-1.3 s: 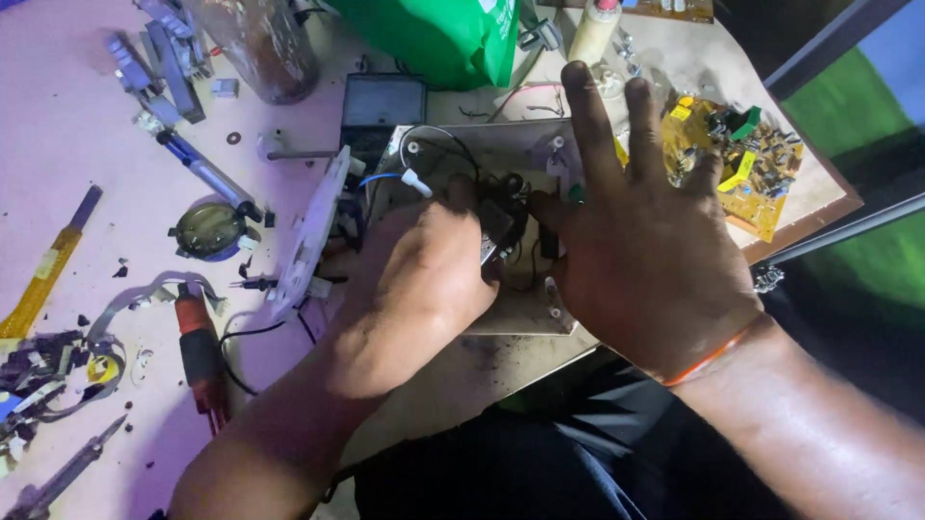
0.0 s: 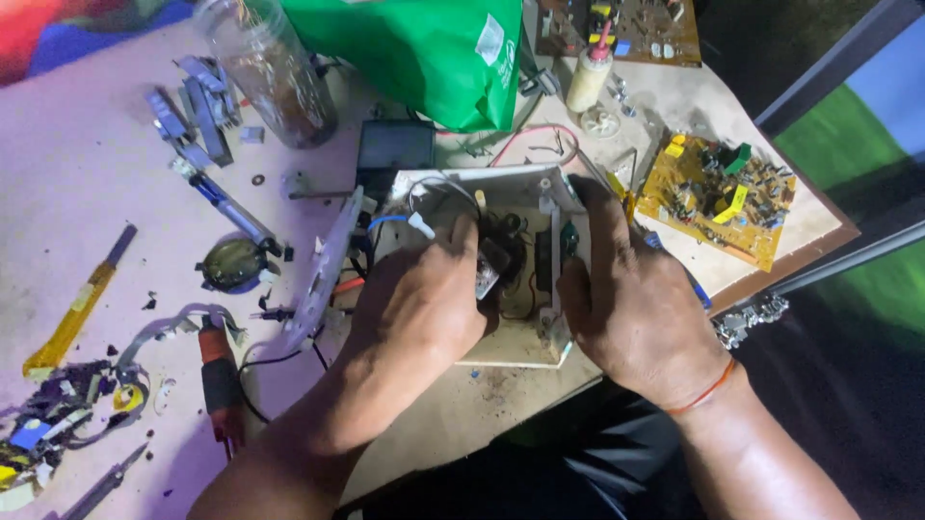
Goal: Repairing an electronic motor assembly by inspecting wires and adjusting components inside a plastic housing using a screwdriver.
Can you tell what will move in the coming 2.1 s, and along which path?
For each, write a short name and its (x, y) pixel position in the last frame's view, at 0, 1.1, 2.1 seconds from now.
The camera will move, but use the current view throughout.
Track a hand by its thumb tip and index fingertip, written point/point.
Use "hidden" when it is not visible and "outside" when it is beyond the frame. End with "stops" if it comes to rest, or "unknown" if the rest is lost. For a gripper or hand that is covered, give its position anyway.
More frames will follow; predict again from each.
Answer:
white plastic housing: (484, 269) (466, 251) (466, 252)
metal motor assembly with wires: (491, 264) (472, 244) (473, 238)
left hand: (448, 309)/(466, 225) (457, 287)/(446, 236) (463, 279)/(449, 234)
right hand: (569, 262)/(581, 180) (560, 242)/(573, 169) (552, 252)/(573, 188)

